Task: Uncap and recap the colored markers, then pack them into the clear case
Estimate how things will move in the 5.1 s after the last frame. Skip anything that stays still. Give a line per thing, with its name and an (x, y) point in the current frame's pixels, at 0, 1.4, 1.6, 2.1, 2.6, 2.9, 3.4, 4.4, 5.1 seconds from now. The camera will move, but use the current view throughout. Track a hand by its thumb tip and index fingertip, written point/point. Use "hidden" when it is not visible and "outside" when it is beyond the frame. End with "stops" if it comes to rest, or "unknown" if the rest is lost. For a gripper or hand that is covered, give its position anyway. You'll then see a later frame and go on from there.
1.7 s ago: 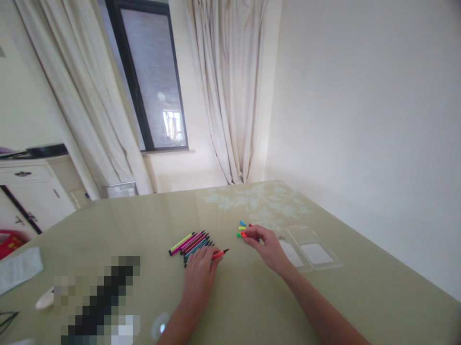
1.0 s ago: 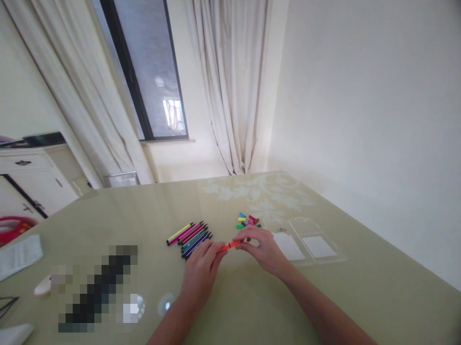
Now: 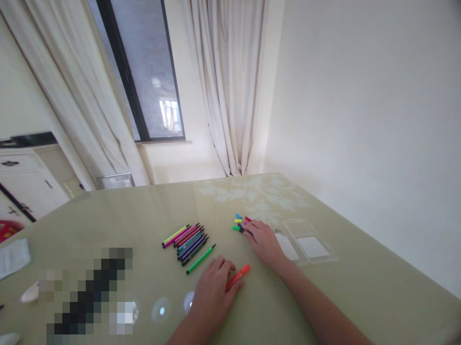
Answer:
orange marker: (235, 279) (234, 291) stops
bright green marker: (201, 259) (217, 251) (217, 252) (224, 261) (225, 279) stops
black marker: hidden hidden hidden hidden hidden (199, 250) (216, 248) (218, 251) (221, 270)
bright green cap: (236, 228) (229, 245) (228, 246) (234, 256) (239, 264) stops
black cap: hidden hidden hidden hidden (244, 239) (240, 238) (236, 237) (230, 246) (236, 258)
left hand: (237, 275)/(236, 274) (220, 250)/(222, 248) (221, 252)/(223, 251) (224, 260)/(225, 263) (205, 250)/(207, 251) (200, 251)/(200, 253) (215, 251)/(217, 250) (219, 251)/(222, 254) (215, 255)/(215, 261)
right hand: (244, 232)/(239, 228) (233, 241)/(229, 242) (231, 244)/(228, 245) (240, 232)/(235, 231) (247, 238)/(242, 238) (242, 238)/(238, 239) (238, 236)/(234, 237) (232, 243)/(229, 244) (251, 229)/(245, 225)

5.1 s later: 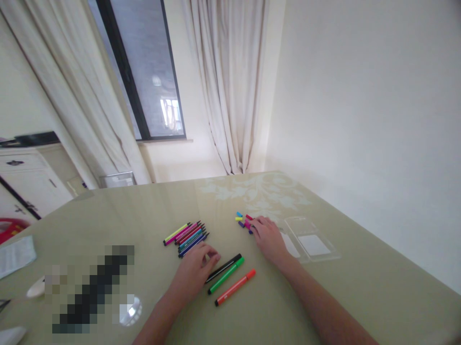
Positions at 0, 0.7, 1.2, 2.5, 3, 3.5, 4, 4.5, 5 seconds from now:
dark purple marker: (194, 245) (201, 245) (203, 244) (221, 244) (221, 248) (222, 264) stops
dark blue marker: hidden hidden hidden hidden hidden (193, 244) (199, 247) (216, 246) (218, 247)
dark purple cap: (241, 224) (239, 229) hidden (233, 239) (234, 239) (236, 254) stops
dark blue cap: hidden hidden hidden hidden hidden (252, 232) (243, 232) (240, 234) (236, 238)
left hand: (216, 253)/(216, 259) (199, 247)/(200, 247) (200, 246)/(200, 247) (216, 247)/(219, 245) (219, 249)/(222, 248) (215, 254)/(216, 254) (198, 248)/(199, 249) (213, 247)/(218, 246) (218, 248)/(222, 247)
right hand: (252, 227)/(246, 223) (244, 231)/(241, 230) (247, 236)/(238, 237) (234, 239)/(230, 240) (240, 229)/(235, 230) (254, 233)/(250, 232) (245, 233)/(242, 233) (241, 233)/(238, 235) (236, 238)/(233, 240)

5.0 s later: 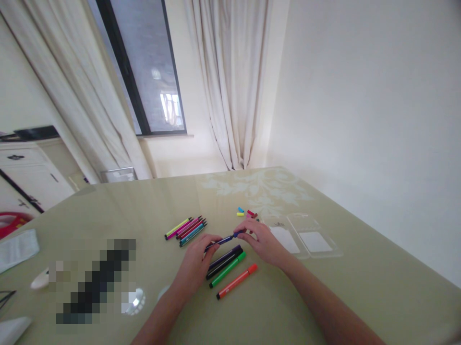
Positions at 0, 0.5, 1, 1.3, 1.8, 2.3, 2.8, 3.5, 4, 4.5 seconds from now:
dark blue marker: (220, 241) (222, 243) (219, 251) stops
magenta marker: (183, 228) (183, 228) (183, 228) (183, 228) (183, 228) (183, 228) (211, 228) (221, 234) (224, 237) (226, 247)
dark blue cap: (238, 233) (235, 237) (231, 245) stops
magenta cap: hidden hidden (250, 221) (249, 221) (246, 228) (246, 229) (243, 223) (241, 227) (239, 231) (240, 242)
left hand: (219, 243)/(224, 242) (219, 243)/(224, 240) (218, 248)/(219, 248) (194, 236)/(196, 234) (190, 233)/(191, 233) (173, 232)/(175, 232) (199, 230)/(203, 227) (213, 237)/(216, 235) (216, 240)/(219, 240) (218, 246)/(220, 248)
right hand: (237, 233)/(235, 235) (235, 235)/(232, 237) (256, 220)/(251, 218) (252, 224)/(248, 219) (249, 227)/(247, 225) (248, 228)/(248, 229) (243, 223)/(241, 222) (241, 227)/(238, 227) (239, 229)/(237, 230) (246, 221)/(241, 219)

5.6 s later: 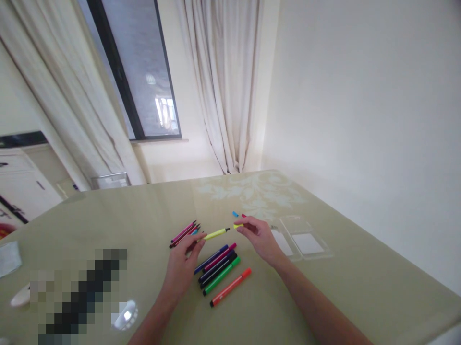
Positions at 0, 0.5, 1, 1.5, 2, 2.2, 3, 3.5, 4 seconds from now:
yellow marker: (212, 235) (215, 238) (217, 244) (219, 259) stops
light blue marker: (186, 240) (186, 240) (186, 240) (186, 240) (186, 240) (186, 242) (208, 239) (213, 240) (218, 243)
yellow cap: (238, 226) (234, 231) (230, 239) (233, 248) stops
light blue cap: (235, 214) (235, 214) (235, 214) (235, 215) (234, 229) (234, 229) (236, 230) (235, 234) (233, 237)
left hand: (205, 239)/(206, 236) (206, 241)/(208, 237) (211, 247)/(214, 246) (184, 242)/(188, 241) (180, 243)/(180, 244) (182, 243)/(184, 244) (202, 241)/(205, 239) (207, 244)/(209, 241) (210, 245)/(212, 244)
right hand: (237, 228)/(234, 225) (235, 231)/(231, 229) (233, 239)/(230, 238) (236, 216)/(234, 216) (237, 231)/(232, 227) (236, 232)/(232, 228) (232, 235)/(233, 233) (231, 237)/(230, 233) (229, 239)/(228, 240)

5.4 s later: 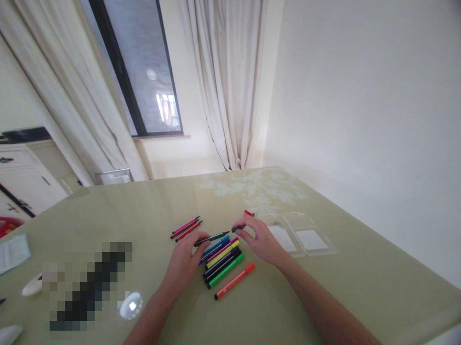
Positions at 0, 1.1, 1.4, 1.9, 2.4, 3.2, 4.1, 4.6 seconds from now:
pink marker: (185, 227) (185, 227) (185, 227) (185, 227) (185, 227) (185, 228) (214, 231) (220, 237)
red marker: (189, 231) (189, 231) (189, 231) (188, 234) (212, 237) (186, 236) stops
dark green cap: (236, 229) (230, 236) (222, 232) stops
pink cap: hidden (246, 216) (247, 220) (248, 225) (240, 226) (240, 226) (238, 226) (235, 233)
left hand: (209, 240)/(210, 239) (212, 244)/(213, 244) (195, 234)/(198, 235) (186, 234)/(187, 233) (208, 237)/(210, 236) (177, 230)/(178, 231) (204, 232)/(207, 229) (213, 239)/(214, 238)
right hand: (236, 230)/(233, 230) (239, 229)/(234, 230) (253, 224)/(245, 216) (246, 227)/(246, 228) (241, 226)/(239, 224) (241, 226)/(239, 224) (239, 227)/(237, 224) (234, 234)/(233, 231)

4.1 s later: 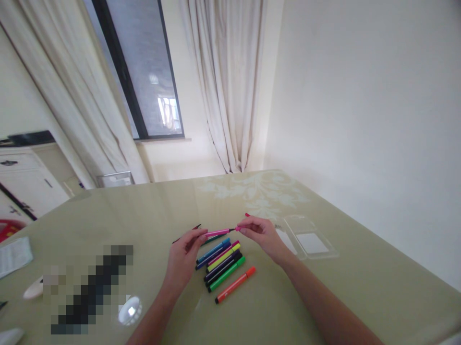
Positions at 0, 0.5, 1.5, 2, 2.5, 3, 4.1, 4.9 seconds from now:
pink marker: (215, 234) (221, 240) (215, 246) stops
brown marker: (187, 234) (187, 234) (187, 234) (185, 234) (214, 233) (215, 234) (216, 250) (217, 249)
red marker: (187, 239) (187, 239) (187, 239) (187, 239) hidden hidden (185, 239) (207, 236)
pink cap: (239, 229) (235, 236) (228, 242) stops
brown cap: hidden (252, 218) (253, 227) (243, 225) (237, 227) (236, 229) (232, 242) (231, 239)
red cap: (248, 215) (248, 215) (248, 215) (248, 215) (248, 215) (248, 215) (248, 215) (241, 226)
left hand: (205, 235)/(208, 232) (214, 242)/(215, 241) (182, 238)/(184, 237) (181, 234)/(182, 233) (205, 237)/(207, 231) (206, 238)/(208, 232) (185, 234)/(187, 232) (203, 237)/(206, 238)
right hand: (240, 230)/(238, 227) (235, 237)/(234, 234) (255, 227)/(251, 228) (243, 228)/(241, 227) (238, 229)/(235, 226) (237, 231)/(235, 228) (235, 236)/(231, 239) (243, 229)/(239, 228)

